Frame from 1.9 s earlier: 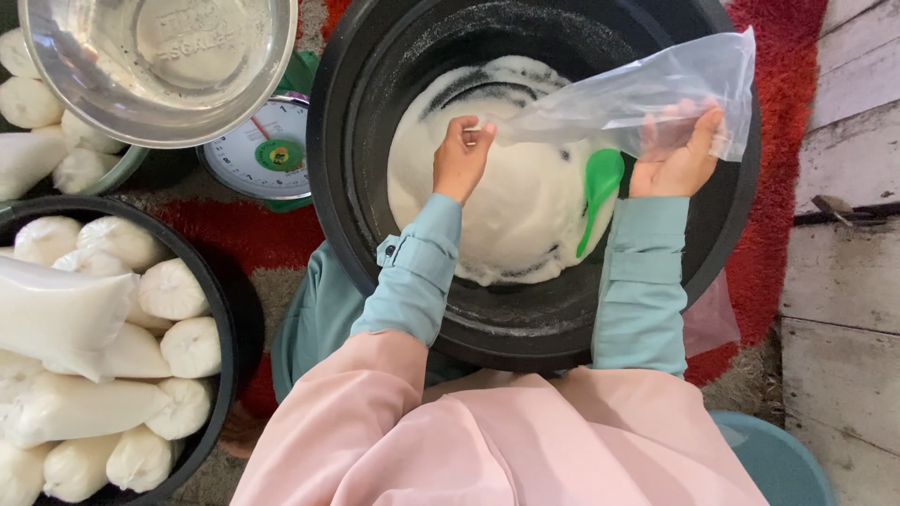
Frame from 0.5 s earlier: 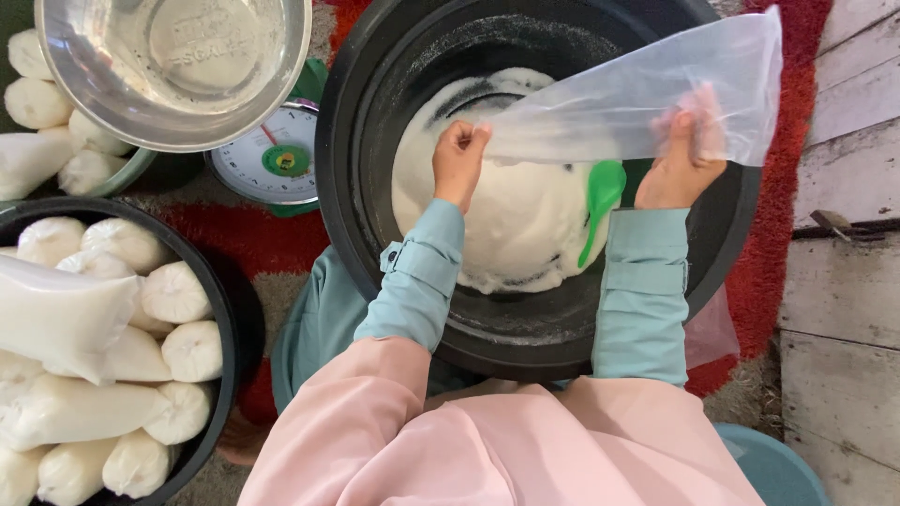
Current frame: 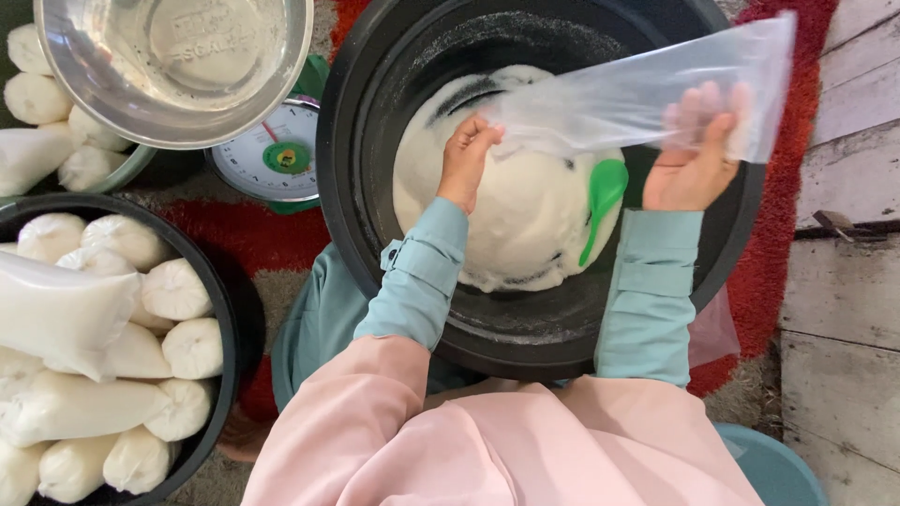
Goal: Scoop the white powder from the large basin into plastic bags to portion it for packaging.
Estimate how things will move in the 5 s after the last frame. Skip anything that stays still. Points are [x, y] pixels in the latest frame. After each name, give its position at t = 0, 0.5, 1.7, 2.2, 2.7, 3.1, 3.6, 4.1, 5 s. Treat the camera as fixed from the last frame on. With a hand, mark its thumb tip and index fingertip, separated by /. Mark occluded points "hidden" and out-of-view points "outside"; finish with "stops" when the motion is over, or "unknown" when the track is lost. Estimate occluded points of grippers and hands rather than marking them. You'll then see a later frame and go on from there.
empty clear plastic bag: [650, 98] [650, 106] [655, 129] [597, 111] [518, 163] [561, 127] [646, 108] [651, 94] [644, 114]
left hand: [499, 131]/[485, 148] [495, 130]/[494, 129] [524, 163]/[525, 133] [494, 139]/[501, 126] [501, 148]/[512, 121] [484, 133]/[493, 106] [502, 131]/[494, 128] [523, 154]/[498, 98] [490, 129]/[492, 133]
right hand: [727, 124]/[743, 96] [716, 116]/[730, 92] [731, 114]/[707, 107] [651, 104]/[634, 93] [555, 137]/[546, 141] [595, 113]/[585, 106] [685, 106]/[684, 94] [719, 117]/[701, 84] [724, 127]/[704, 108]

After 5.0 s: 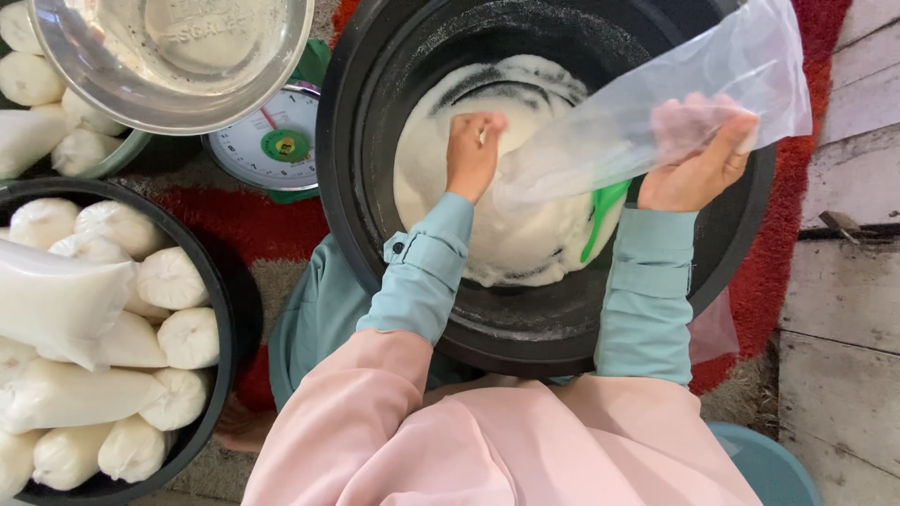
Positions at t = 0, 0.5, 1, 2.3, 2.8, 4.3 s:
empty clear plastic bag: [661, 110] [671, 110] [668, 92] stops
left hand: [500, 121]/[501, 126] [529, 152]/[520, 153] [460, 96]/[467, 103] [509, 135]/[512, 98] [488, 99]/[499, 107] [494, 99]/[515, 138]
right hand: [745, 125]/[724, 105] [753, 129]/[767, 102] [724, 108]/[733, 82] [744, 119]/[728, 82] [734, 119]/[721, 89] [714, 111]/[705, 85]

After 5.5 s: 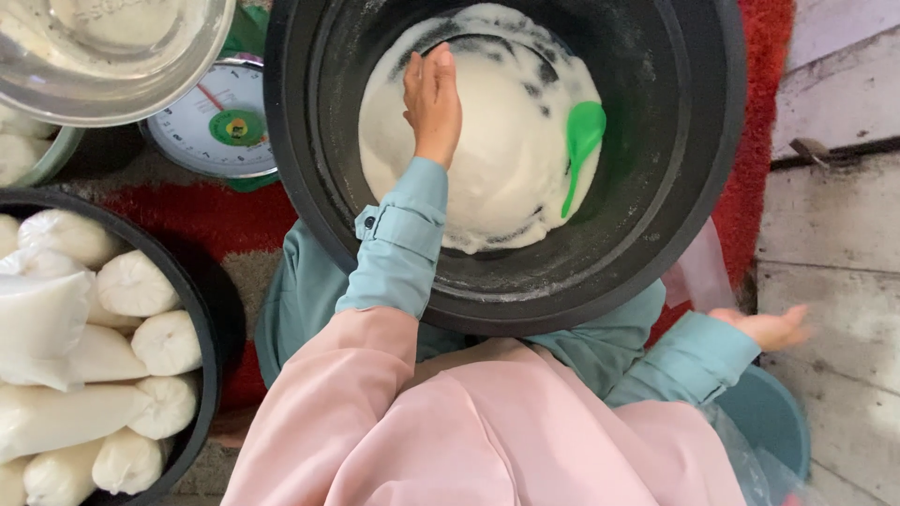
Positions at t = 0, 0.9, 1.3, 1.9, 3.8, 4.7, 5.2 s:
green plastic scoop: [582, 143] [576, 80] [552, 70] [532, 71] [506, 73] [517, 70] [517, 70]
plastic bag filled with white powder: [37, 327] [37, 327] [37, 327] [37, 327] outside [469, 93] [468, 100]
left hand: [442, 63]/[447, 45] [435, 56]/[448, 40] [457, 64]/[458, 45] [499, 81]/[498, 99] outside [487, 122]/[461, 66] [456, 107]/[459, 84]
right hand: [804, 312]/[812, 339] [617, 95]/[610, 89] [605, 61]/[601, 42] [557, 77]/[564, 87] [517, 90]/[524, 67] [459, 143]/[491, 50] [458, 143]/[481, 70]

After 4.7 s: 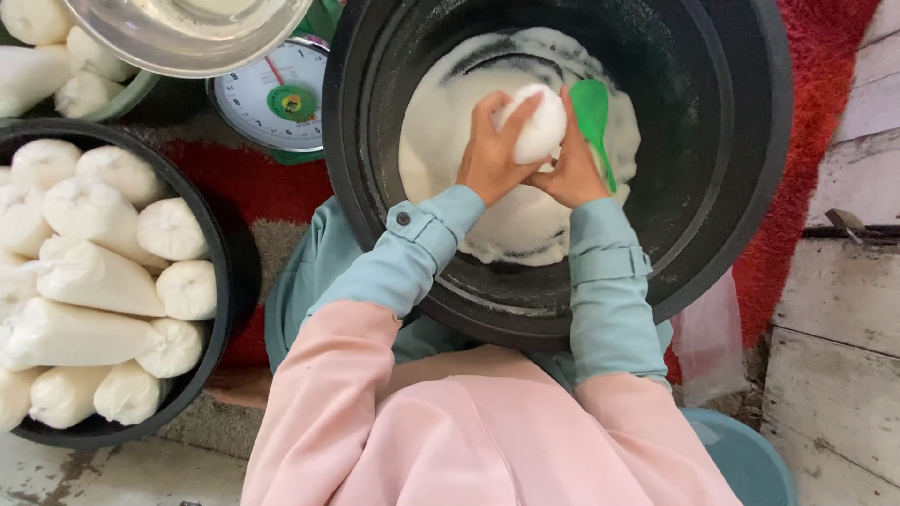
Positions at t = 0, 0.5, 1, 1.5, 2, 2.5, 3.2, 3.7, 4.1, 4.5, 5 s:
plastic bag filled with white powder: [534, 124] [533, 131] [526, 150] [524, 149] [521, 153] [518, 157] stops
left hand: [546, 155]/[535, 99] [523, 136]/[531, 115] [528, 167]/[522, 143] [516, 147]/[512, 146] [509, 139]/[505, 136] [501, 138]/[506, 143] [510, 162]/[503, 160] [516, 158]/[509, 155] [521, 169]/[517, 156] [518, 159]/[515, 152] [507, 153]/[519, 146]
right hand: [517, 170]/[566, 88] [514, 170]/[551, 105] [554, 158]/[538, 132] [540, 142]/[529, 128] [528, 154]/[527, 132] [523, 152]/[529, 140] [524, 156]/[527, 151] [527, 154]/[523, 148] [533, 151]/[535, 151] [543, 152]/[536, 148] [536, 156]/[539, 130]

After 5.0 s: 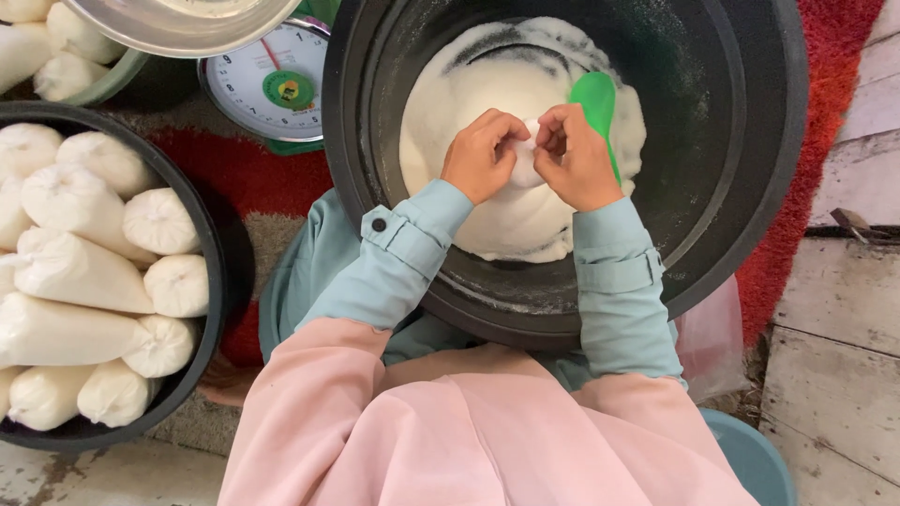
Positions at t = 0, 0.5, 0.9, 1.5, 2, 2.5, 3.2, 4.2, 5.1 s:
left hand: [512, 147]/[524, 140] [509, 150]/[512, 143] [518, 149]/[532, 143] [528, 153]/[526, 151] [525, 150]/[520, 150] [522, 156]/[521, 149] [524, 157]/[525, 149] [520, 149]/[520, 144] [528, 162]/[532, 141]
right hand: [542, 151]/[546, 124] [538, 158]/[532, 128] [549, 143]/[555, 121] [544, 150]/[545, 136] [546, 140]/[557, 128] [544, 137]/[540, 133] [554, 128]/[550, 126] [552, 152]/[554, 149] [542, 155]/[548, 140]

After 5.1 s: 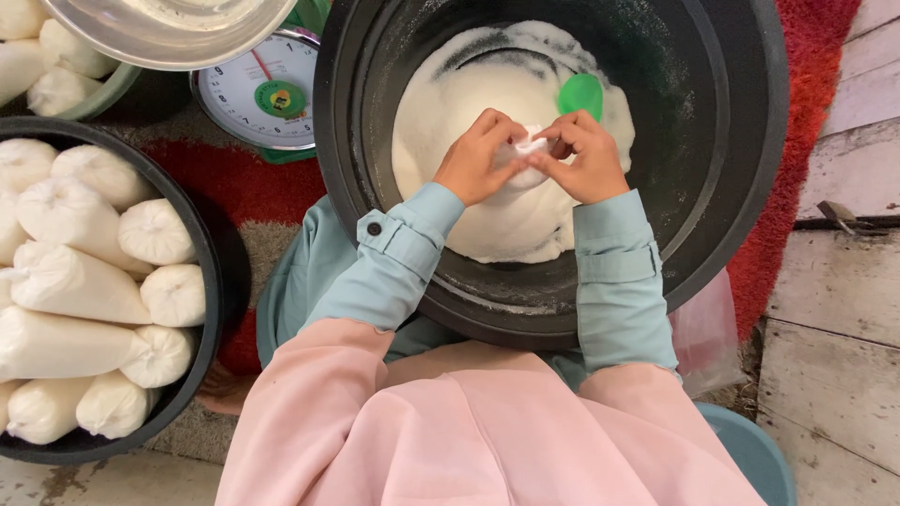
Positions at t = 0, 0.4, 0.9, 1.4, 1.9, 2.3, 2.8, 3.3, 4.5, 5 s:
left hand: [519, 162]/[523, 141] [518, 147]/[521, 143] [502, 143]/[507, 142] [530, 140]/[532, 136] [526, 135]/[532, 135] [522, 130]/[527, 130] [535, 145]/[534, 141] [502, 132]/[527, 108] [527, 130]/[539, 133] [517, 128]/[538, 105]
right hand: [534, 155]/[539, 140] [540, 147]/[542, 141] [556, 134]/[550, 132] [546, 153]/[546, 144] [562, 149]/[568, 135] [566, 139]/[565, 138] [571, 139]/[571, 143] [546, 148]/[549, 146] [550, 147]/[558, 143] [550, 138]/[549, 134]

